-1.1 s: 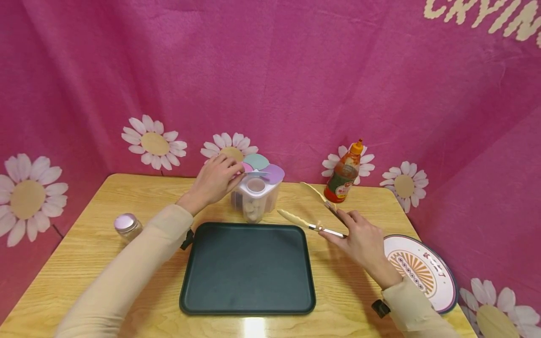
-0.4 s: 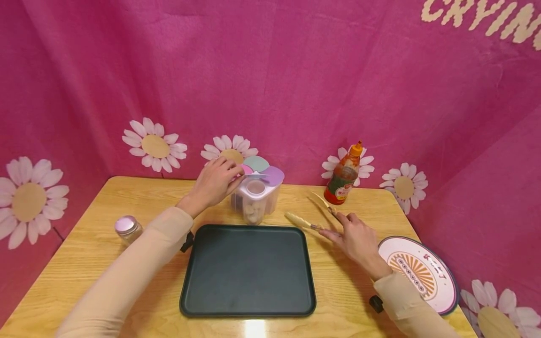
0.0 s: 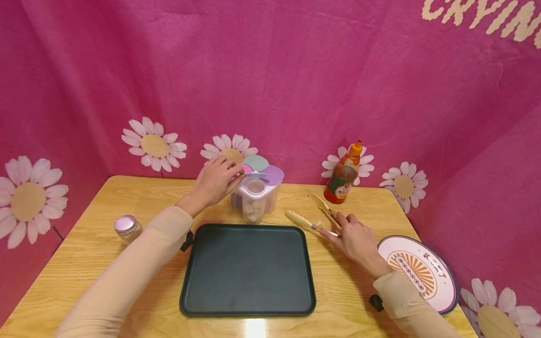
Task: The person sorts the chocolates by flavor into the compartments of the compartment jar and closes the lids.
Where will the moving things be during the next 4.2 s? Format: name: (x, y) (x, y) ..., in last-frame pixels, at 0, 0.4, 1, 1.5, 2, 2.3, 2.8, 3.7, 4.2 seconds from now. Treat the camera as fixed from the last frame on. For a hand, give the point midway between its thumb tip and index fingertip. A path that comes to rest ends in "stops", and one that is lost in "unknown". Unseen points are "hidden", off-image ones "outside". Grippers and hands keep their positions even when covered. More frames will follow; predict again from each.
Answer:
left hand: (248, 177) (248, 177) (247, 177) (247, 177) (247, 177) (250, 179) (254, 187) (255, 195) (255, 196)
right hand: (330, 223) (332, 229) (315, 208) (283, 185) (265, 178) (264, 180) (264, 188) (263, 194) (262, 195)

